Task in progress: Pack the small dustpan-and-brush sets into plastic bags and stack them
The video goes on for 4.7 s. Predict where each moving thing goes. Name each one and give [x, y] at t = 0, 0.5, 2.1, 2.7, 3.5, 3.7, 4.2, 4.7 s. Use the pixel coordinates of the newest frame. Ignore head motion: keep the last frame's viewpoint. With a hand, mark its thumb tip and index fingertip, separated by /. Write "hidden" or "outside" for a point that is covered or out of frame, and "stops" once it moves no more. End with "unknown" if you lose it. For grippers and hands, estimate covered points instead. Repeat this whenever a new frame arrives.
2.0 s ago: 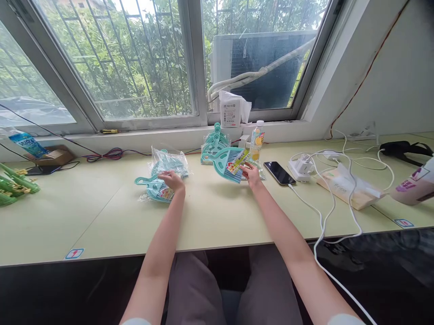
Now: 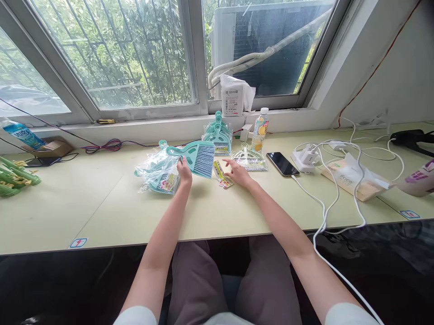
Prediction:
teal dustpan: [197, 158] [218, 168] [212, 177] stops
teal brush with blue bristles: [198, 158] [220, 169] [235, 181] stops
left hand: [183, 156]/[187, 156] [213, 161]/[215, 166] [202, 166]/[202, 171] stops
right hand: [226, 174]/[223, 161] [220, 165]/[222, 161] [231, 167]/[233, 169] [230, 169]/[233, 170] [229, 169]/[232, 171] [229, 170]/[231, 171] [228, 171]/[231, 171] [226, 172]/[229, 171]

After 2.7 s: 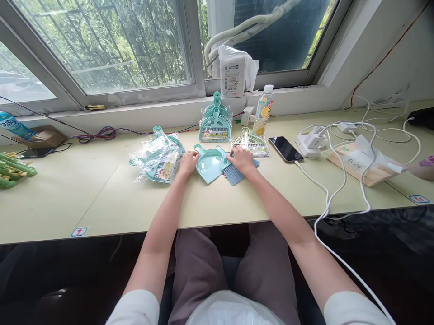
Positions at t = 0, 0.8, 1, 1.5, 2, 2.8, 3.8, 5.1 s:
teal dustpan: [210, 165] [210, 164] [210, 164] [211, 164] [210, 164] [222, 167] [220, 176] [199, 150]
teal brush with blue bristles: [234, 169] [234, 169] [234, 170] [234, 170] [231, 169] [225, 166] [220, 174] [202, 151]
left hand: [198, 155]/[200, 156] [199, 156]/[201, 157] [199, 156]/[201, 157] [200, 155]/[202, 157] [201, 156]/[202, 157] [220, 158]/[221, 151] [216, 159]/[216, 160] [196, 152]/[194, 149]
right hand: [228, 155]/[232, 157] [227, 156]/[231, 158] [228, 157]/[230, 158] [227, 158]/[230, 158] [224, 159]/[228, 158] [221, 153]/[224, 155] [219, 157]/[220, 159] [213, 173]/[208, 169]

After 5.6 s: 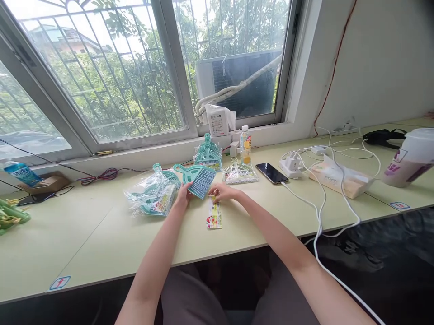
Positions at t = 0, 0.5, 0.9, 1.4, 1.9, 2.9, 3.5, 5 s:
teal dustpan: [197, 179] [205, 179] [206, 178] [204, 176] [209, 177] [212, 178] [205, 186] [208, 168]
teal brush with blue bristles: [199, 180] [206, 178] [208, 178] [205, 176] [211, 177] [213, 178] [206, 186] [210, 169]
colourful paper label: [214, 213] [209, 188] [213, 186] [211, 182] [217, 178] [217, 177] [212, 184] [215, 175]
clear plastic bag: [149, 193] [149, 193] [149, 193] [149, 193] [149, 192] [178, 180] [173, 179] [202, 165]
left hand: [194, 182]/[190, 179] [202, 184]/[200, 177] [206, 188]/[203, 179] [204, 181]/[200, 176] [169, 189]/[170, 185] [192, 191]/[197, 190] [178, 187]/[180, 185] [200, 176]/[204, 175]
right hand: [213, 204]/[209, 197] [215, 181]/[216, 181] [220, 176]/[223, 171] [212, 181]/[214, 179] [217, 180]/[219, 178] [218, 179]/[219, 177] [213, 185]/[214, 182] [215, 175]/[218, 173]

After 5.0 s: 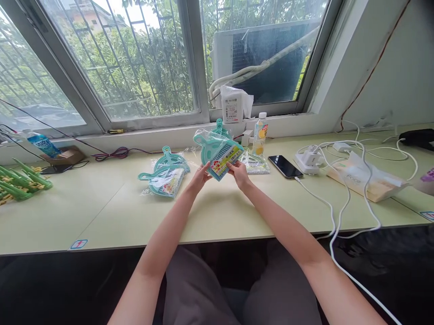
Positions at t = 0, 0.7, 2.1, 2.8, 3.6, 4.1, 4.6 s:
clear plastic bag: [212, 150] [216, 151] [216, 153] [217, 157] stops
left hand: [209, 162]/[213, 161] [212, 164]/[217, 165] [211, 162]/[211, 155] [215, 172]/[211, 157] [211, 164]/[218, 159] [214, 170]/[218, 162] [215, 172]/[217, 164]

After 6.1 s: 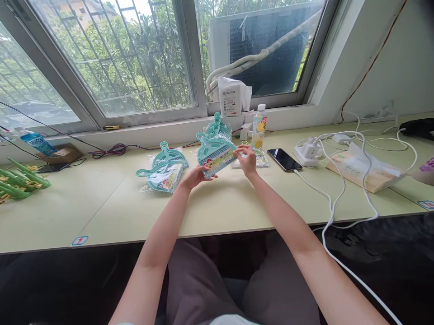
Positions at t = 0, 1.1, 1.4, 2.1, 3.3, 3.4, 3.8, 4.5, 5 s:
teal dustpan: [216, 154] [215, 152] [215, 151] [247, 152] stops
teal brush with blue bristles: [216, 154] [215, 152] [215, 151] [247, 152] stops
colourful paper label: [219, 162] [215, 162] [214, 161] [244, 159] stops
clear plastic bag: [216, 154] [215, 152] [215, 151] [247, 152] stops
teal dustpan: [161, 178] [161, 178] [161, 178] [161, 178] [165, 178] [171, 176] [200, 167] [211, 153] [200, 149]
teal brush with blue bristles: [163, 178] [163, 178] [163, 178] [163, 178] [166, 178] [173, 176] [201, 166] [213, 154] [201, 149]
colourful paper label: [172, 180] [172, 180] [172, 180] [172, 180] [171, 183] [175, 181] [190, 174] [218, 160] [210, 154]
clear plastic bag: [163, 178] [163, 178] [163, 178] [163, 178] [165, 178] [171, 176] [200, 167] [211, 153] [202, 149]
left hand: [209, 169]/[214, 164] [202, 162]/[201, 160] [203, 163]/[202, 162] [220, 172]/[223, 170] [192, 165]/[194, 167] unknown
right hand: [234, 151]/[234, 152] [229, 158]/[231, 151] [225, 162]/[229, 151] [260, 158]/[263, 150] [226, 162]/[222, 163] [215, 162]/[214, 161] [215, 158]/[217, 164] [229, 155]/[231, 153] [223, 158]/[219, 158]

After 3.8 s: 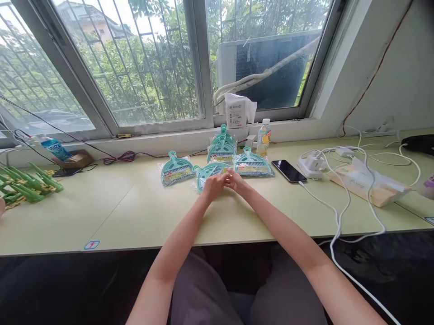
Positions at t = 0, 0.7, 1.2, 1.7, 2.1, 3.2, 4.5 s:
teal dustpan: [209, 176] [220, 164] [209, 159] [223, 163] [224, 167] [221, 175] [213, 185]
teal brush with blue bristles: [210, 175] [221, 164] [211, 159] [224, 164] [225, 168] [223, 176] [239, 192]
colourful paper label: [199, 182] [226, 170] [219, 164] [229, 170] [230, 172] [280, 180] [282, 187]
clear plastic bag: [210, 176] [221, 164] [212, 159] [222, 161] [180, 153] [136, 192] [136, 192]
left hand: [226, 181]/[229, 178] [206, 165]/[209, 166] [200, 166]/[199, 165] [206, 165]/[211, 165] [171, 173]/[178, 168] [207, 165]/[213, 167] [204, 176]/[201, 179]
right hand: [224, 168]/[225, 173] [237, 165]/[238, 163] [231, 168]/[227, 167] [229, 168]/[235, 167] [230, 168]/[236, 166] [265, 158]/[250, 162] [228, 178]/[232, 178]

